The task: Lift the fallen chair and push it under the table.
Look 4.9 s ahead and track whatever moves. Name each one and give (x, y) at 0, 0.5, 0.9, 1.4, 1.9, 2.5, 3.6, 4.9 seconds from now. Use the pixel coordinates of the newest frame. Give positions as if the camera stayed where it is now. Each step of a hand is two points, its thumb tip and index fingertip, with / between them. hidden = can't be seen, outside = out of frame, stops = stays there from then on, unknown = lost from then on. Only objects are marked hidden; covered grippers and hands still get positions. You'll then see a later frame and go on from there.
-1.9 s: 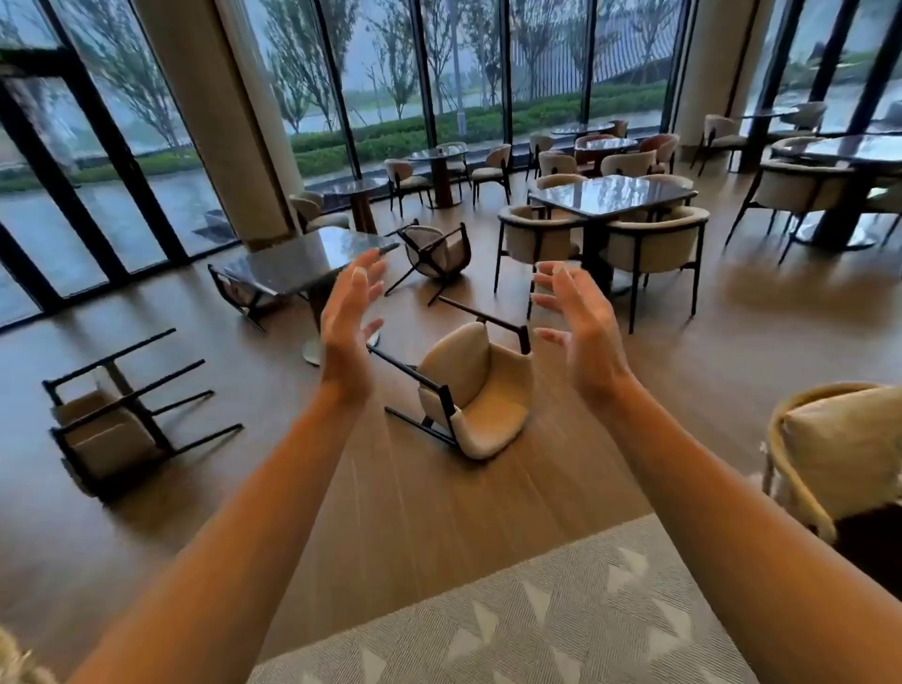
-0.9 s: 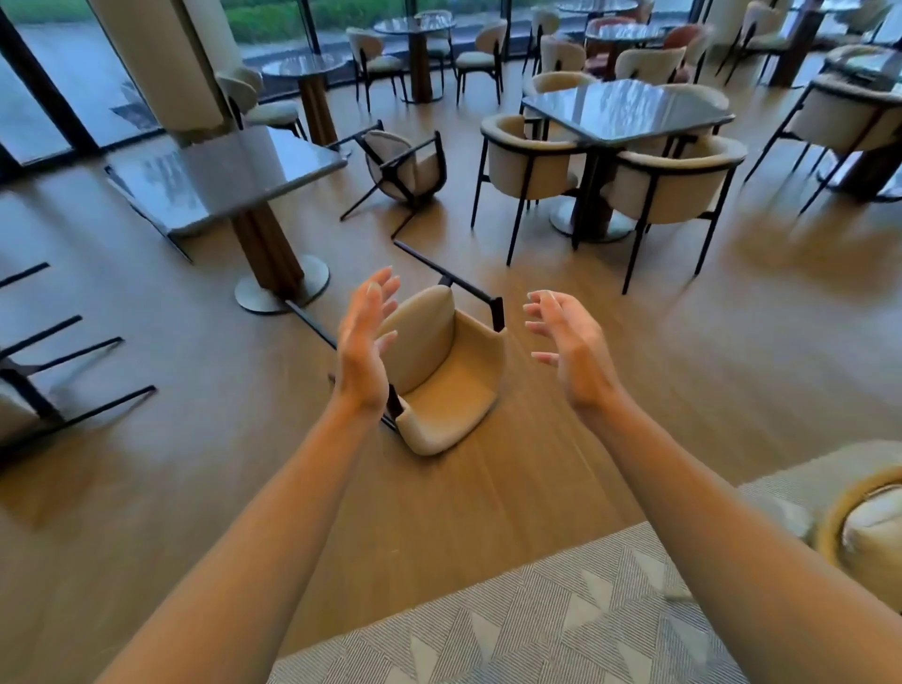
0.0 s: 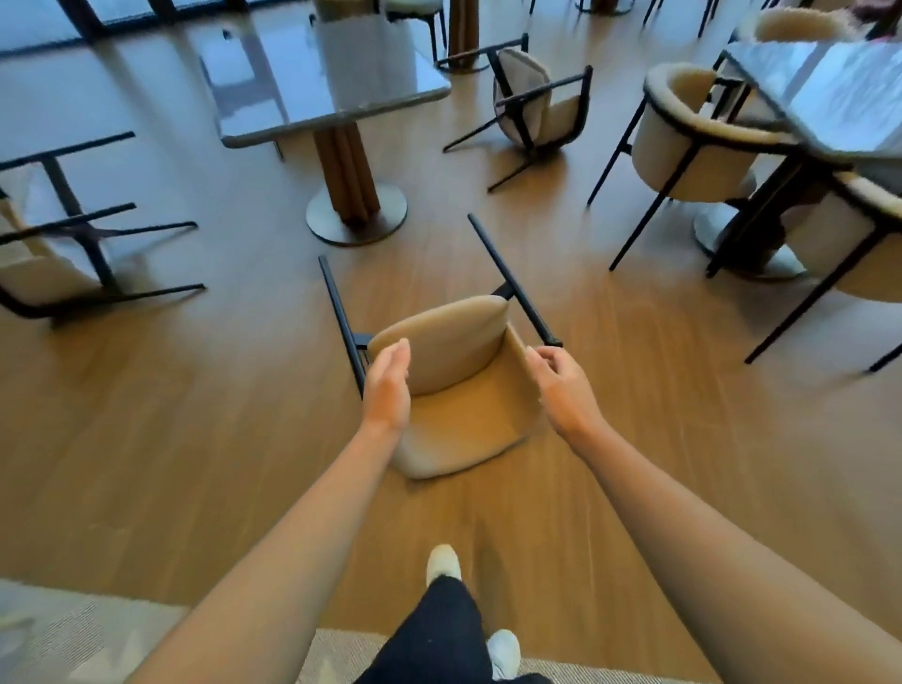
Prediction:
beige armchair with black legs: (451, 378) (451, 378) (451, 378) (448, 374) (449, 377) (450, 378) (448, 367) (423, 294)
left hand: (402, 342)/(412, 340) (401, 338)/(395, 344) (390, 374)/(369, 373) (383, 400)/(365, 396) (383, 409)/(361, 408) (385, 409)/(362, 408) (375, 394)/(353, 389) (327, 249)/(315, 249)
right hand: (528, 347)/(526, 349) (472, 308)/(480, 311) (505, 325)/(522, 315) (541, 345)/(552, 327) (542, 350)/(550, 332) (542, 351)/(550, 332) (535, 329)/(540, 319) (488, 203)/(497, 198)

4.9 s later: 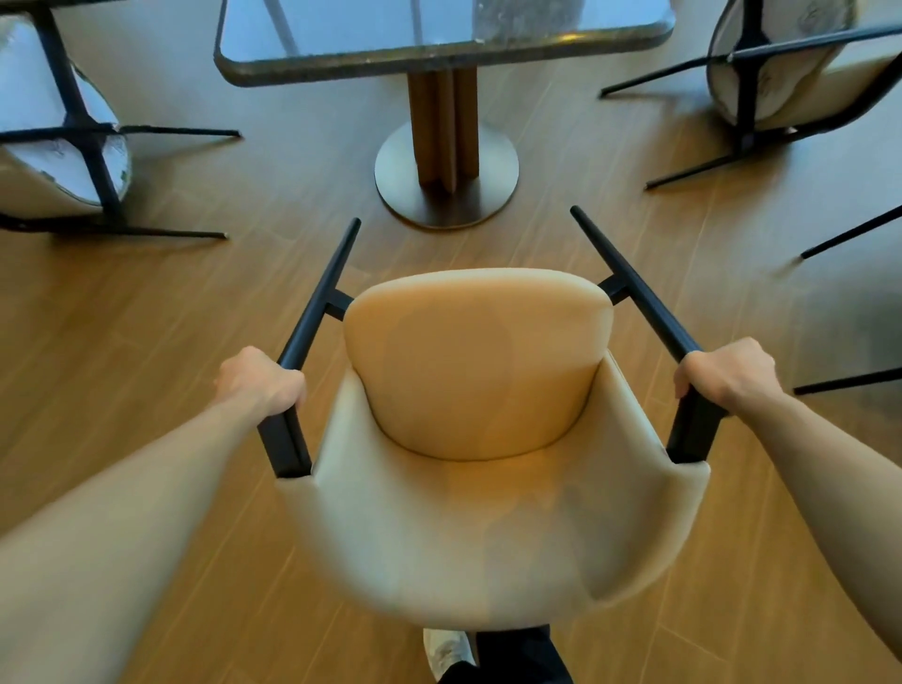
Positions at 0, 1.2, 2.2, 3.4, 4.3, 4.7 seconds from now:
beige armchair with black legs: (482, 430) (470, 237) (473, 207) (467, 238) (467, 221) (468, 213)
left hand: (303, 407)/(279, 399) (320, 165)/(291, 102) (349, 182)/(297, 122) (341, 190)/(302, 139) (352, 174)/(309, 123) (361, 175)/(297, 131)
right hand: (671, 389)/(696, 379) (613, 154)/(659, 96) (592, 102)/(630, 117) (580, 169)/(611, 154) (570, 141)/(607, 135) (562, 140)/(618, 112)

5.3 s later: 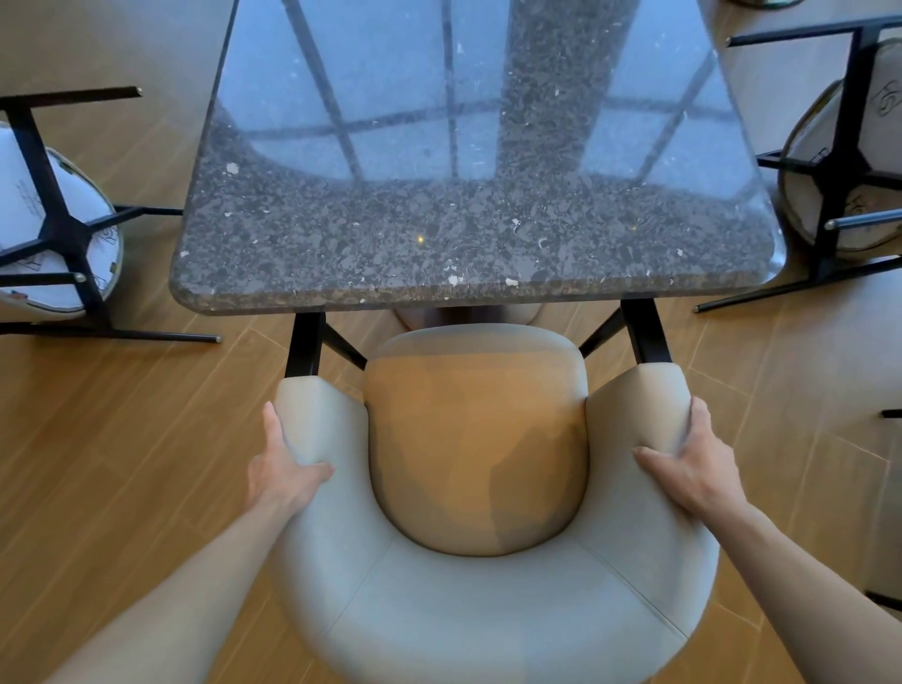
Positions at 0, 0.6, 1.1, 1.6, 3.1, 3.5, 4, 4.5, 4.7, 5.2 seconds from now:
beige armchair with black legs: (483, 501) (484, 496) (485, 495) (485, 492) (478, 397) (478, 397) (478, 397) (478, 397) (478, 397) hidden
left hand: (329, 464)/(261, 402) (331, 455)/(262, 396) (328, 456)/(262, 398) (339, 441)/(260, 385) unknown
right hand: (634, 450)/(687, 397) (631, 433)/(683, 383) (630, 434)/(680, 383) (611, 426)/(691, 375) unknown

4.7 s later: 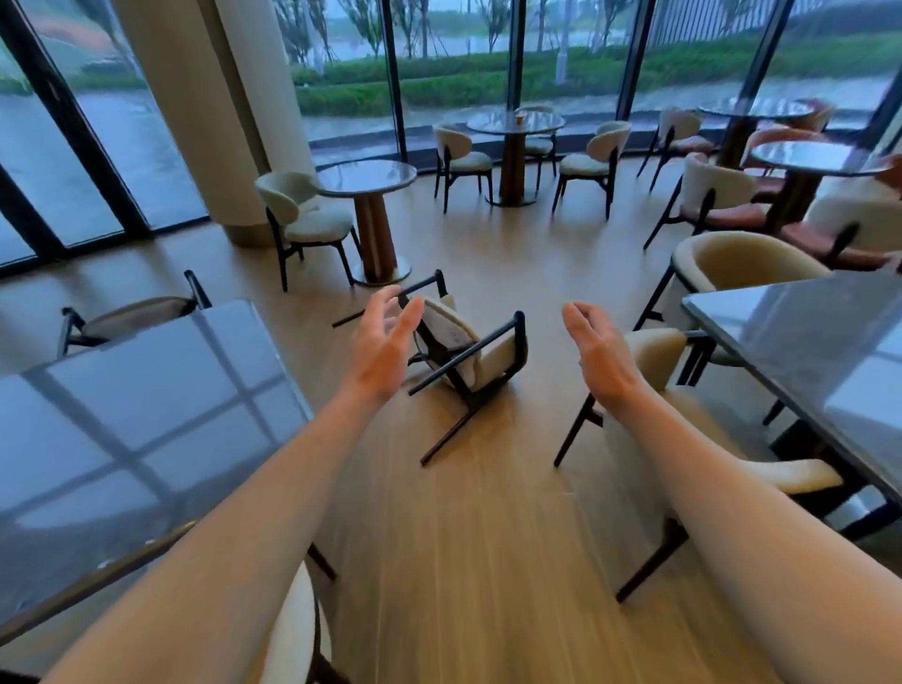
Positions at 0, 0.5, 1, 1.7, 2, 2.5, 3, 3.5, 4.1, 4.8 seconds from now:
left hand: (419, 299)/(410, 289) (471, 197)/(462, 194) (512, 171)/(505, 171) (545, 135)/(536, 137) (538, 146)/(531, 150) (541, 163)/(536, 167) (535, 149)/(528, 156) (492, 156)/(483, 164) (454, 153)/(443, 166) (489, 193)/(487, 207)
right hand: (567, 303)/(561, 305) (573, 209)/(572, 218) (592, 182)/(590, 190) (604, 146)/(600, 155) (588, 158)/(586, 166) (582, 169)/(580, 178) (568, 150)/(566, 159) (521, 151)/(518, 159) (463, 153)/(457, 165) (467, 190)/(463, 204)

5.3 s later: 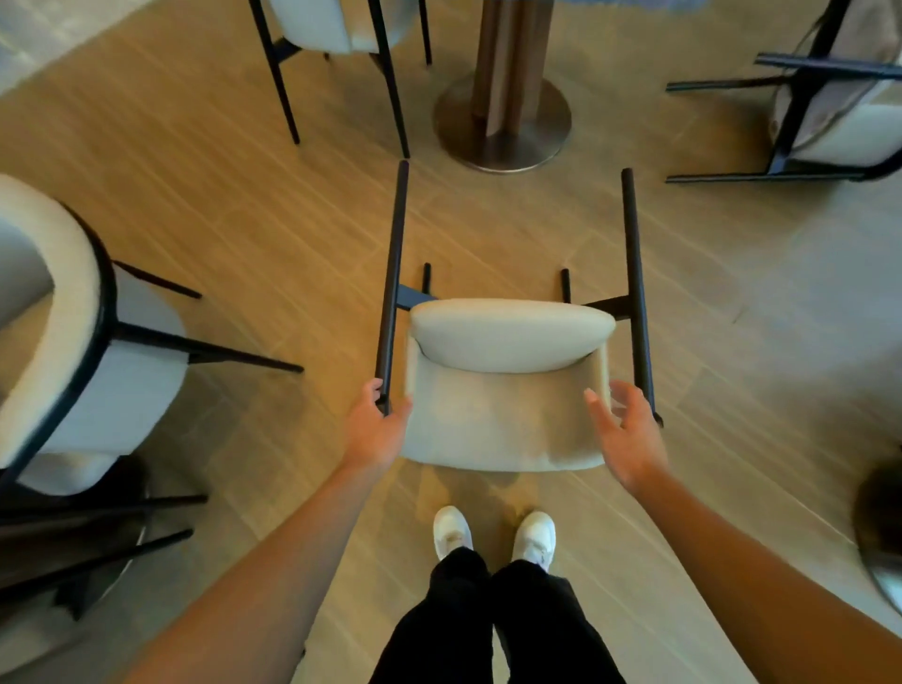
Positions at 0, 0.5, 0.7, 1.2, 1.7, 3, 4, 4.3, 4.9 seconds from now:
beige armchair with black legs: (510, 375) (509, 374) (512, 375) (521, 369) (513, 370) (512, 364) (515, 307) (513, 288) (515, 246)
left hand: (409, 390)/(379, 377) (405, 427)/(388, 426) (406, 428)/(385, 430) (410, 421)/(386, 423) (417, 419)/(389, 423) (411, 410)/(387, 414) (409, 256)/(381, 256) (414, 206)/(383, 205) (423, 113)/(388, 52)
right hand: (588, 388)/(609, 380) (594, 436)/(605, 446) (600, 430)/(619, 442) (590, 431)/(632, 439) (584, 435)/(618, 443) (600, 422)/(625, 426) (641, 269)/(681, 273) (645, 220)/(682, 218) (647, 134)/(699, 69)

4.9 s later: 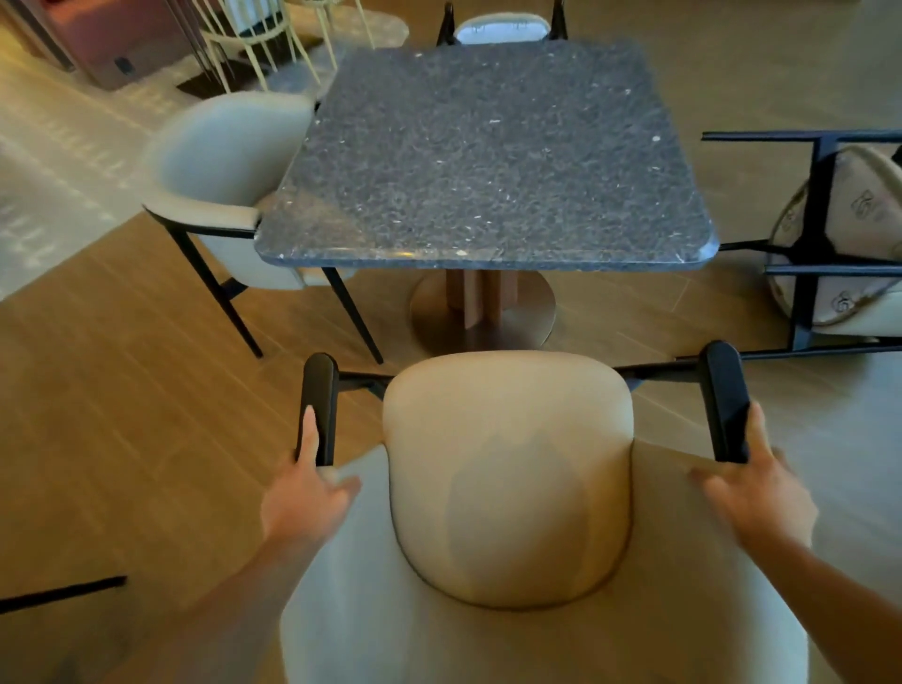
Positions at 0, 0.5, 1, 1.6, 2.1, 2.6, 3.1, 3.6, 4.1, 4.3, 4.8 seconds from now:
beige armchair with black legs: (517, 533) (512, 431) (508, 407) (485, 410) (466, 395) (464, 387) (463, 396) (458, 399) (460, 408) (460, 405) (461, 391)
left hand: (359, 473)/(300, 407) (377, 374)/(343, 318) (379, 359)/(354, 307) (366, 351)/(349, 303) (356, 330)/(340, 287) (361, 318)/(339, 279) (355, 354)/(324, 308) (361, 359)/(316, 299) (351, 361)/(315, 305) (351, 360)/(315, 305) (351, 346)/(317, 297)
right hand: (692, 474)/(754, 399) (646, 358)/(680, 311) (642, 353)/(669, 310) (625, 367)/(642, 324) (600, 345)/(623, 309) (582, 334)/(617, 294) (581, 366)/(623, 316) (571, 364)/(617, 308) (583, 365)/(635, 315) (587, 365)/(633, 315) (587, 353)/(630, 306)

